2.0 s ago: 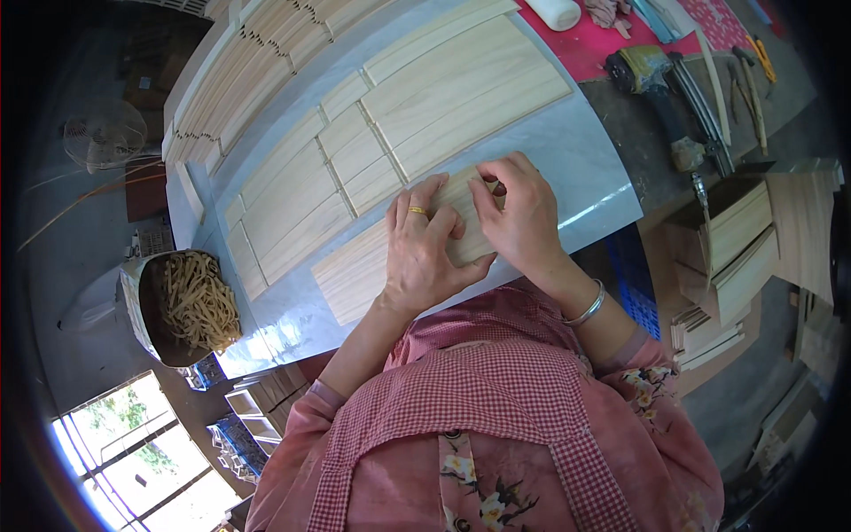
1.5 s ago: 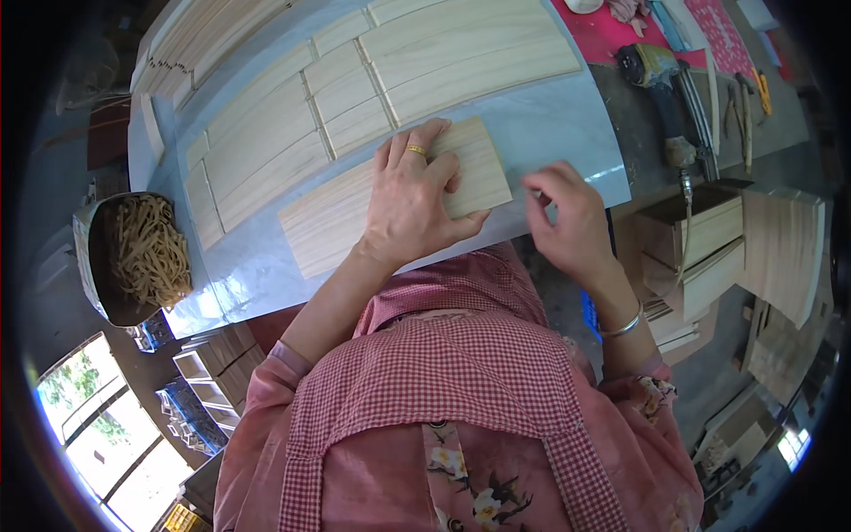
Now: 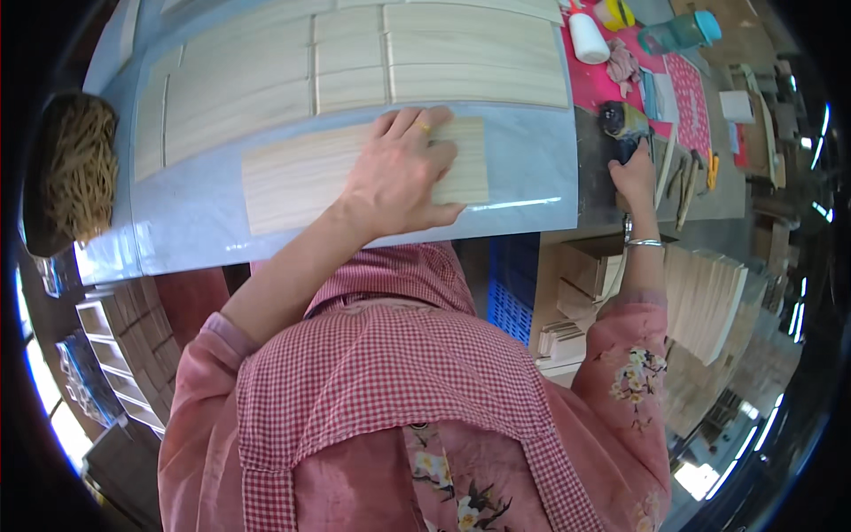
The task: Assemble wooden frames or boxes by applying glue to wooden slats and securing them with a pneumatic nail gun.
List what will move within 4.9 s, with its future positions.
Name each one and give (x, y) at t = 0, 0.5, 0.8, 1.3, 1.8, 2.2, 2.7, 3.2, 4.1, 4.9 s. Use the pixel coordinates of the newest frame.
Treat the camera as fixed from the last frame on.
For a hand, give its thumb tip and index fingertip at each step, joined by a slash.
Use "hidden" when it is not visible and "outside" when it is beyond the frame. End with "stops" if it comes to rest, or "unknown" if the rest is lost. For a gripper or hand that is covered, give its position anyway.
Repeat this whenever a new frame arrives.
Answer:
wooden box with base panel: (362, 173) (363, 173) (363, 173) (362, 173) (363, 176) (362, 178) (363, 180) (363, 180) (344, 173) (432, 159)
yellow pneumatic nail gun: (625, 133) (587, 236) (571, 248) (562, 249) (563, 209) (561, 203) (568, 152) (558, 133) (607, 203) (565, 221)
left hand: (451, 195)/(434, 167) (460, 189)/(447, 156) (462, 189)/(453, 151) (461, 191)/(451, 154) (461, 192)/(451, 158) (462, 193)/(454, 157) (460, 197)/(455, 161) (463, 197)/(453, 160) (296, 215)/(292, 175) (396, 192)/(381, 166)
right hand: (618, 158)/(636, 149) (574, 254)/(588, 235) (550, 276)/(562, 254) (539, 274)/(551, 267) (542, 233)/(554, 230) (539, 229)/(551, 229) (551, 189)/(562, 183) (545, 166)/(557, 168) (586, 226)/(596, 224) (545, 250)/(554, 241)

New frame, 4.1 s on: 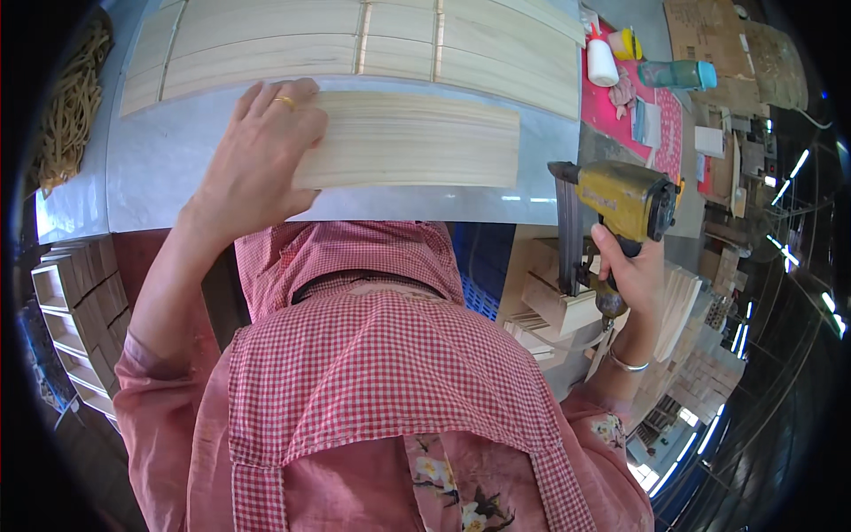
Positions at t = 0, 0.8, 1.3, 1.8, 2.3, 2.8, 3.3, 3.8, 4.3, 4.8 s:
wooden box with base panel: (392, 140) (472, 144) (471, 144) (468, 153) (469, 152) (455, 142) (455, 142) (455, 142) (455, 142) (482, 155)
yellow pneumatic nail gun: (620, 209) (587, 218) (593, 231) (528, 254) (520, 258) (511, 219) (509, 211) (519, 147) (519, 128) (599, 146)
left hand: (315, 177)/(323, 131) (421, 169)/(417, 141) (403, 179)/(404, 139) (403, 204)/(405, 161) (406, 202)/(406, 157) (371, 195)/(359, 110) (337, 195)/(327, 116) (334, 188)/(313, 119) (334, 190)/(318, 125) (472, 185)/(472, 139)
right hand: (596, 225)/(601, 225) (561, 241)/(565, 235) (560, 247)/(567, 239) (497, 289)/(510, 258) (485, 291)/(499, 267) (477, 261)/(494, 230) (476, 252)/(492, 218) (486, 188)/(503, 186) (494, 170)/(514, 183) (579, 175)/(587, 174)

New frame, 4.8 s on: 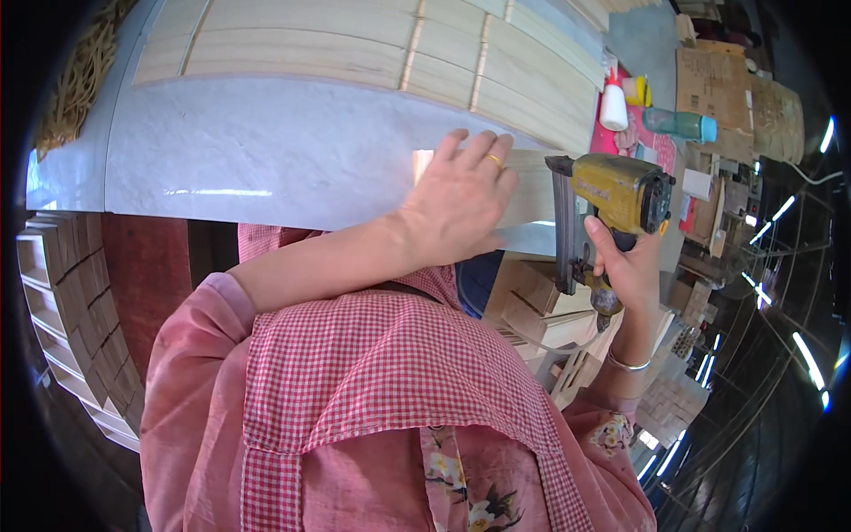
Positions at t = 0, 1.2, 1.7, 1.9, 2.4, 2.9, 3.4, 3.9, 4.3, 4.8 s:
wooden box with base panel: (512, 193) (481, 187) (404, 95) (267, 99) (199, 144) hidden (91, 384) (94, 417) stops
yellow pneumatic nail gun: (614, 199) (615, 191) (635, 217) (605, 204) hidden hidden hidden hidden (608, 203) (608, 203)
grooved wooden slat that folds into a frame: (406, 72) (406, 72) (406, 72) (406, 72) (406, 72) (406, 72) (406, 72) (406, 72) (380, 63) (375, 82)
left hand: (495, 216)/(504, 175) (501, 218)/(510, 179) (359, 102)/(372, 110) (206, 129)/(229, 118) (196, 226)/(175, 177) (86, 430)/(79, 430) (114, 408)/(109, 408) (119, 450)/(112, 442) (74, 352)/(61, 357) (147, 81)/(162, 42)
right hand: (593, 223)/(598, 222) (588, 215)/(591, 219) (608, 236)/(623, 223) (596, 224)/(618, 210) (601, 211)/(628, 200) (596, 177)/(609, 162) (583, 151)/(592, 143) (535, 131)/(546, 108) (501, 136)/(499, 98) (544, 134)/(545, 116)

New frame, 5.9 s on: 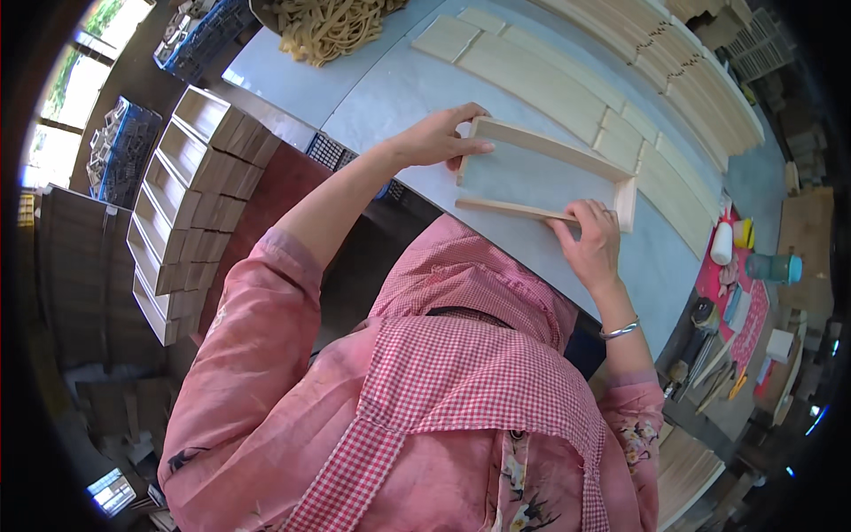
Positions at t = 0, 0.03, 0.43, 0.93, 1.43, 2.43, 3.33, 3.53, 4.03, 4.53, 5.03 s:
grooved wooden slat that folds into a frame: (548, 176) (545, 174) (540, 174) (530, 166) (509, 128) (506, 150) (543, 184) (546, 186) stops
tan rubber band: hidden hidden hidden hidden hidden (433, 3) (503, 179) (520, 189) (537, 219) (536, 231) (534, 233)
left hand: (484, 146)/(485, 126) (484, 148)/(485, 127) (476, 176)/(491, 131) (463, 194)/(490, 143) (472, 200)/(494, 145) (467, 205)/(487, 129) (461, 196)/(472, 130) (459, 199)/(470, 133) (449, 197)/(462, 132) (447, 201)/(462, 134) (449, 204)/(463, 136)
right hand: (555, 218)/(565, 209) (554, 218)/(564, 210) (552, 218)/(567, 213) (501, 211)/(490, 177) (450, 150)/(437, 133) outside (460, 222)/(468, 212) (484, 241)/(490, 233) (600, 243)/(614, 247) (626, 252)/(650, 196) (621, 255)/(631, 217)

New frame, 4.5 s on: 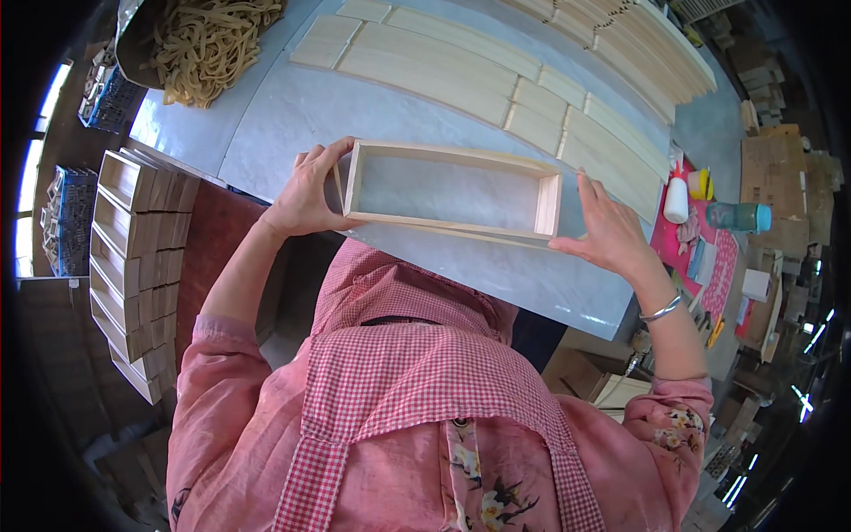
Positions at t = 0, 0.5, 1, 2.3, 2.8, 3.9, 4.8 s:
grooved wooden slat that folds into a frame: (453, 190) (455, 191) (450, 192) (458, 190) (444, 192) (458, 189) (473, 188)
tan rubber band: (452, 231) (453, 231) (444, 229) hidden hidden (452, 225) (468, 222)
left hand: (353, 218)/(354, 144) (355, 222)/(355, 146) (358, 215)/(358, 143) (364, 176)/(359, 188) (359, 184)/(358, 196) (333, 205)/(338, 178) (371, 153)/(377, 147)
right hand: (560, 236)/(581, 171) (557, 236)/(564, 193) (573, 211)/(586, 196) (357, 210)/(386, 201) (385, 220)/(361, 207) (546, 233)/(562, 210) (572, 211)/(564, 206)

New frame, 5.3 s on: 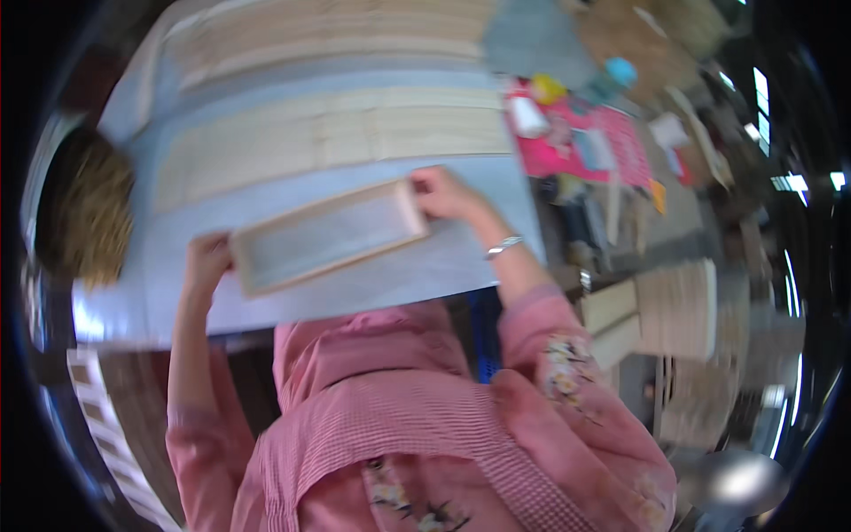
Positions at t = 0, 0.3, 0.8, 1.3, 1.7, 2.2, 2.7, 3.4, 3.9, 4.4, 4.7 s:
grooved wooden slat that folds into a frame: (330, 237) (324, 235) (337, 233) (335, 235) (340, 230) (341, 237) (320, 251) (349, 228) (336, 228) stops
white glue bottle with red nozzle: (527, 116) (527, 116) (527, 116) (527, 116) (527, 116) (527, 116) (520, 117) (461, 178) (329, 252) (320, 244) (313, 224)
left hand: (235, 251)/(244, 244) (234, 243)/(243, 233) (244, 276)/(249, 275) (250, 279)/(255, 281) (252, 285)/(255, 270) (250, 295)/(249, 274) (243, 290)/(238, 271) (277, 280)/(262, 248) (279, 276)/(264, 253) stops
right hand: (417, 202)/(407, 196) (418, 198)/(414, 196) (434, 227)/(429, 229) (438, 230)/(429, 221) (445, 228)/(439, 218) (431, 246)/(428, 232) (515, 127)/(536, 119) (468, 186)/(485, 163) (334, 269)/(341, 217) (321, 254)/(332, 209) (311, 233)/(329, 194)

